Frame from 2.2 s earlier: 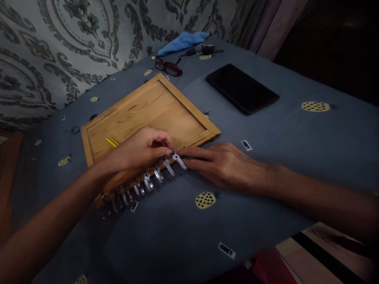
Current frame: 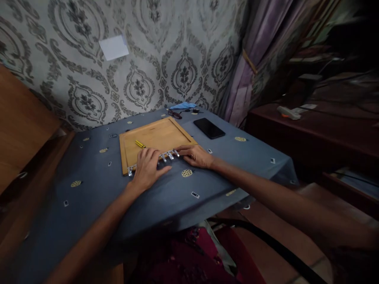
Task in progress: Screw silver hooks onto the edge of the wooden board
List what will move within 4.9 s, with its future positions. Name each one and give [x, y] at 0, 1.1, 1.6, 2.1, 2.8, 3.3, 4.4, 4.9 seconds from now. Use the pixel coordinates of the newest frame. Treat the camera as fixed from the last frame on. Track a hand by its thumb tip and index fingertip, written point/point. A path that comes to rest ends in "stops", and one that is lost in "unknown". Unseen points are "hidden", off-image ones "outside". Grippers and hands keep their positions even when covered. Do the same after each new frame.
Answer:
yellow and black screwdriver: [141, 145] [141, 145] [141, 145] [141, 145] [141, 145] [142, 145] [183, 124] [181, 126]
left hand: [169, 165]/[163, 153] [177, 161]/[169, 153] [181, 158]/[170, 153] [180, 156]/[171, 153] stops
right hand: [185, 156]/[173, 156] [185, 156]/[174, 155] [184, 156]/[174, 156] [185, 155]/[175, 156] [186, 145]/[177, 144] [136, 142]/[139, 140] [182, 119]/[183, 120] [178, 122]/[182, 123]

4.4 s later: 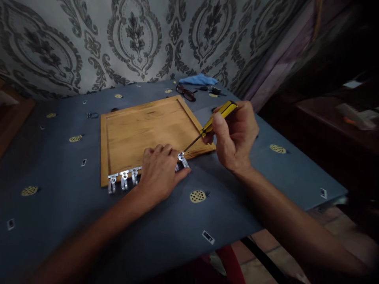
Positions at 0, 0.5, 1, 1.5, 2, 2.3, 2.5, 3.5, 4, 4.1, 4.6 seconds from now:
yellow and black screwdriver: [212, 124] [206, 128] [202, 130] [204, 130] [201, 132] [199, 133] [194, 131] [184, 129] [193, 130] [196, 131] [208, 133]
right hand: [214, 115]/[213, 116] [204, 121]/[209, 121] [201, 126]/[204, 123] [204, 127]/[208, 125] [199, 130]/[205, 127] [193, 131]/[204, 128] [188, 129]/[203, 125] [178, 133]/[176, 127] unknown

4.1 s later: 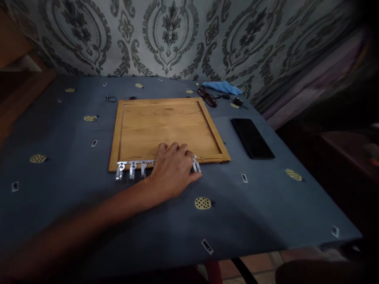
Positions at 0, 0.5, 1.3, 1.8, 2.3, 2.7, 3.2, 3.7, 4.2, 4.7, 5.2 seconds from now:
yellow and black screwdriver: [237, 134] [257, 139] [232, 137] [218, 132] [214, 131] [217, 131] [220, 126] [230, 128] [223, 130] [225, 134] [225, 134]

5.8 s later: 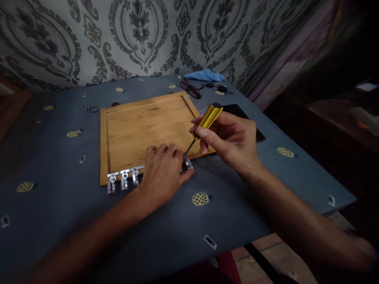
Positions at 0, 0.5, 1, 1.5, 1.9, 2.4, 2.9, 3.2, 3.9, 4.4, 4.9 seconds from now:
yellow and black screwdriver: [204, 125] [202, 127] [212, 123] [201, 127] [205, 126] [204, 128] [207, 126] [207, 126] [209, 124] [200, 130] [199, 133]
right hand: [194, 130]/[192, 124] [191, 135]/[191, 128] [192, 130]/[203, 125] [188, 132]/[195, 129] [189, 132]/[197, 129] [185, 139]/[202, 135] [190, 133]/[204, 131] [188, 133]/[203, 132] [190, 130]/[204, 129] [184, 137]/[198, 138] [183, 140]/[197, 141]

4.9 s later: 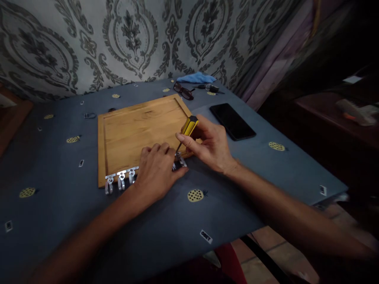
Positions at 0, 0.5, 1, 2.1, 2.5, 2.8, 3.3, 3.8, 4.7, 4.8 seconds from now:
yellow and black screwdriver: [187, 132] [185, 135] [186, 134] [176, 131] [176, 132] [175, 131] stops
left hand: [184, 166]/[174, 156] [185, 167]/[176, 153] [182, 148]/[178, 130] [179, 124]/[187, 122] [179, 124]/[189, 120] [177, 123]/[186, 121] [174, 121]/[181, 121] [173, 123]/[182, 115] [174, 126]/[183, 116] [174, 126]/[183, 116]
right hand: [172, 139]/[187, 140] [171, 143]/[187, 144] [173, 142]/[187, 143] [194, 159]/[181, 160] [192, 160]/[178, 160] [191, 159]/[177, 161] [191, 161]/[177, 164] stops

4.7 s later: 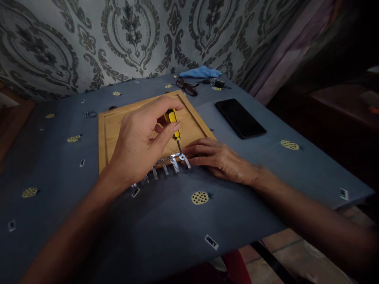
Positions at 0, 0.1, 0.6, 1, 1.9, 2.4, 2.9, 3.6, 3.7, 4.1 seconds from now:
left hand: [176, 124]/[186, 113] [176, 124]/[186, 113] [187, 121]/[195, 113] [186, 121]/[193, 112] [177, 122]/[188, 110] [174, 117]/[183, 107] [178, 123]/[190, 113] [182, 126]/[193, 117] [183, 127]/[192, 119] [182, 127]/[185, 120]

